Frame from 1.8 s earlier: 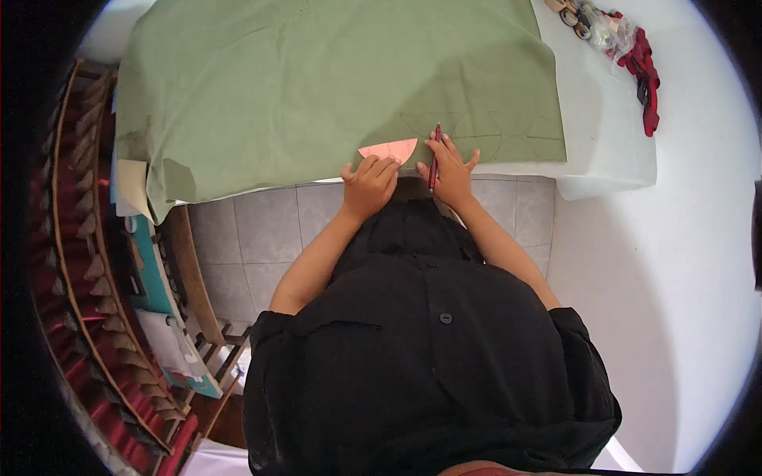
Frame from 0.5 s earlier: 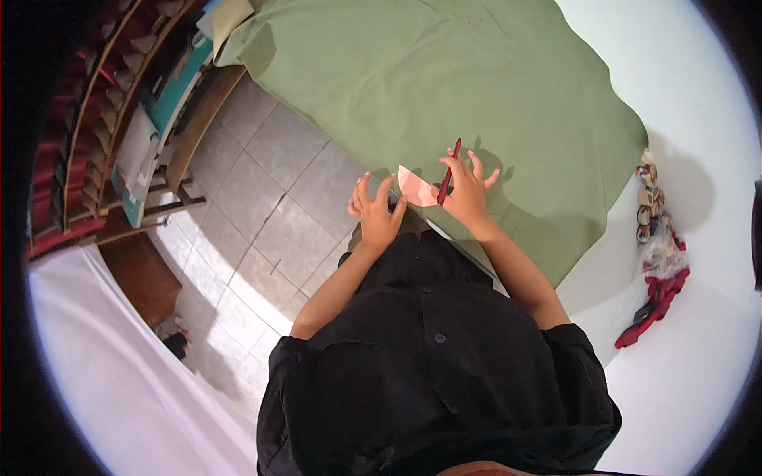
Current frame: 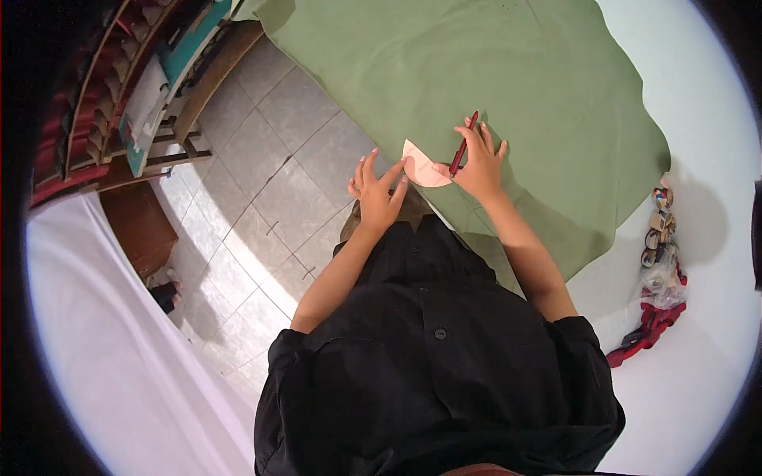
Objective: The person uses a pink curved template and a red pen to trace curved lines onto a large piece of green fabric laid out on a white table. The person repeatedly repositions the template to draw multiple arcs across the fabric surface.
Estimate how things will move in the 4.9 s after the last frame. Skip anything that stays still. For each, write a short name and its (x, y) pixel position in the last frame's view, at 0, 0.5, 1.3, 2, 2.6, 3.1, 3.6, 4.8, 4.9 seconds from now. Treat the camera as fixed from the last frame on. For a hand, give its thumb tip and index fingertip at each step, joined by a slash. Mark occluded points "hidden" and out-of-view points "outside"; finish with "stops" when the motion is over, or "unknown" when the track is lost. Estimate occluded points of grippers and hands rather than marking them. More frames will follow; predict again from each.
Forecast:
left hand: (406, 181)/(401, 162) (412, 180)/(401, 157) (410, 179)/(400, 155) (417, 198)/(420, 179) (403, 189)/(413, 168) (401, 192)/(414, 171) (406, 193)/(417, 173) (426, 174)/(423, 154) (425, 174)/(422, 154)

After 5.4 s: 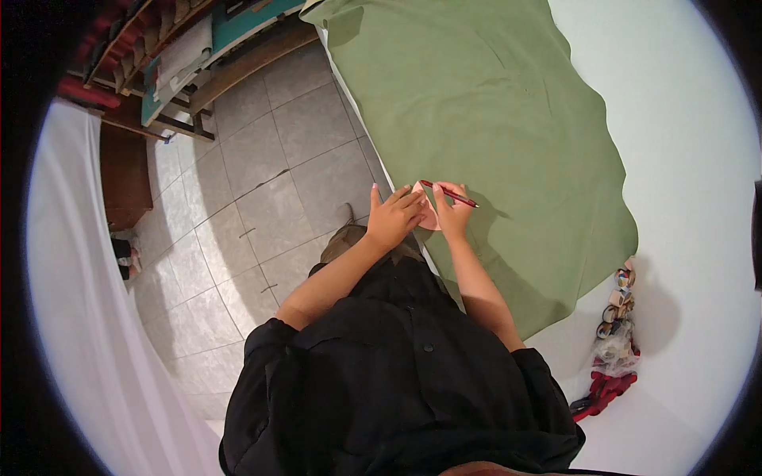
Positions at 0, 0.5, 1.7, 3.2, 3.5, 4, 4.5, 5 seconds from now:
red pen: (450, 194) (449, 194) (461, 237) (441, 257) (432, 255) (412, 254) (394, 248) (424, 272)
right hand: (436, 186)/(437, 186) (434, 186)/(436, 187) (448, 228)/(450, 227) (436, 242)/(441, 242) (431, 241)/(438, 241) (413, 242)/(420, 242) (395, 235)/(403, 236) (428, 257)/(436, 252)

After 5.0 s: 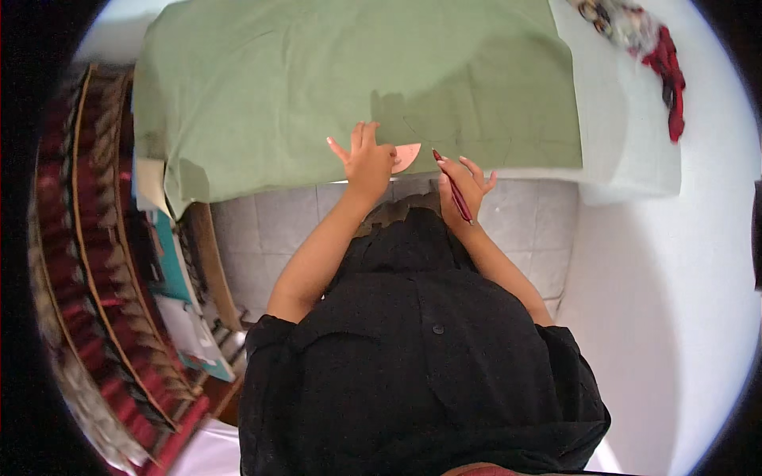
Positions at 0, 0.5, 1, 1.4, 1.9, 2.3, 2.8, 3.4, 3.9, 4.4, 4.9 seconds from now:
red pen: (454, 188) (426, 124) (369, 144) (369, 150) (372, 154) (374, 153) (372, 155) (363, 156) (352, 149) (348, 135) (348, 125)
left hand: (390, 158)/(389, 159) (419, 172)/(413, 168) (438, 163)/(417, 159) (438, 164)/(405, 158) stops
right hand: (440, 177)/(438, 167) (411, 131)/(403, 130) (376, 166)/(381, 159) (374, 171)/(381, 160) (379, 174)/(385, 161) (384, 171)/(388, 161) (379, 174)/(385, 162) (370, 175)/(376, 165) (356, 169)/(364, 161) (348, 156)/(358, 150) (345, 147)/(356, 142)

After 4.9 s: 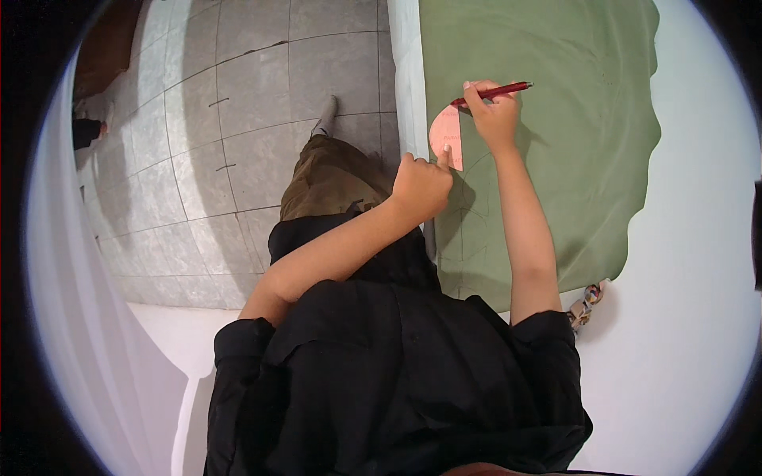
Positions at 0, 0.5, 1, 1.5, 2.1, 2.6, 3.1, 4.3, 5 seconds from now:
red pen: (492, 93) (498, 93) (499, 95) (497, 97) (494, 147) (496, 189) (450, 196) (445, 181) (451, 188)
left hand: (431, 187)/(443, 148) (429, 188)/(442, 147) (429, 187)/(441, 147) (429, 185)/(440, 147) (420, 179)/(436, 145) (417, 149)/(412, 144) (430, 123)/(424, 125) stops
right hand: (465, 86)/(468, 97) (472, 83)/(472, 93) (477, 83)/(476, 94) (474, 86)/(472, 94) (474, 131)/(471, 140) (485, 165)/(482, 164) (434, 171)/(440, 171) (428, 159)/(436, 161) (434, 164)/(441, 168)

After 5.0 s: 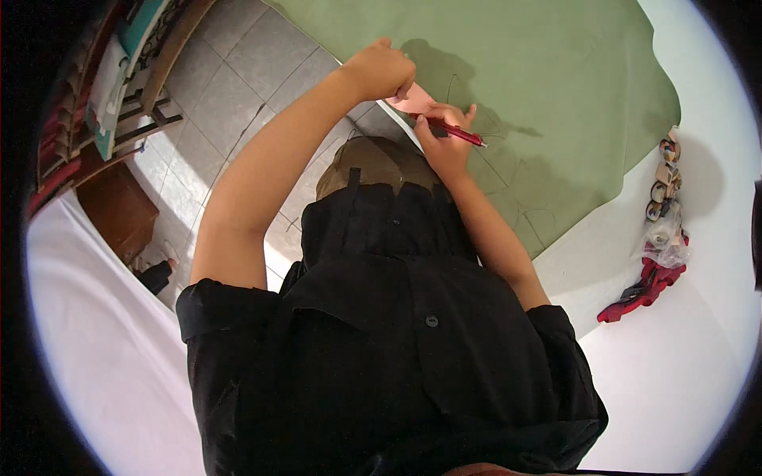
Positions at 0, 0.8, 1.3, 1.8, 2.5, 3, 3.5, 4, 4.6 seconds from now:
pink curved paper template: (406, 94) (410, 95) (398, 79) (376, 42) (438, 37) (423, 63) (419, 69) (428, 55) (430, 61)
red pen: (448, 129) (485, 133) (504, 143) (495, 134) (476, 147) (462, 147) stops
left hand: (388, 94)/(387, 98) (390, 95)/(388, 100) (382, 75)/(384, 60) (358, 38)/(361, 33) (413, 34)/(415, 28) (413, 47)/(426, 40) (420, 49)/(423, 40) (411, 40)/(414, 31) (419, 62)/(440, 36)
right hand: (417, 120)/(425, 119) (469, 113)/(466, 105) (495, 130)/(499, 119) (488, 124)/(495, 113) (476, 138)/(490, 132) (461, 141)/(480, 138) (458, 143)/(478, 137) stops

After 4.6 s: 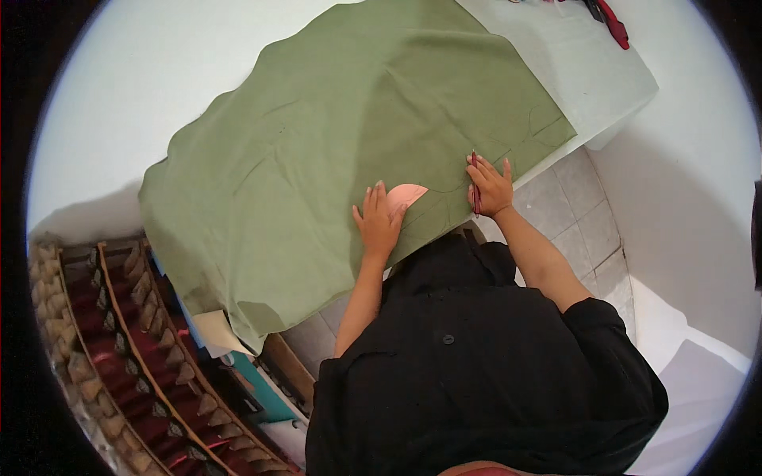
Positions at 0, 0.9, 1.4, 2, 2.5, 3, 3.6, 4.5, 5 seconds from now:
pink curved paper template: (402, 198) (411, 199) (416, 200) (417, 204) (407, 199) (407, 202) (412, 201) (418, 199) (419, 198)

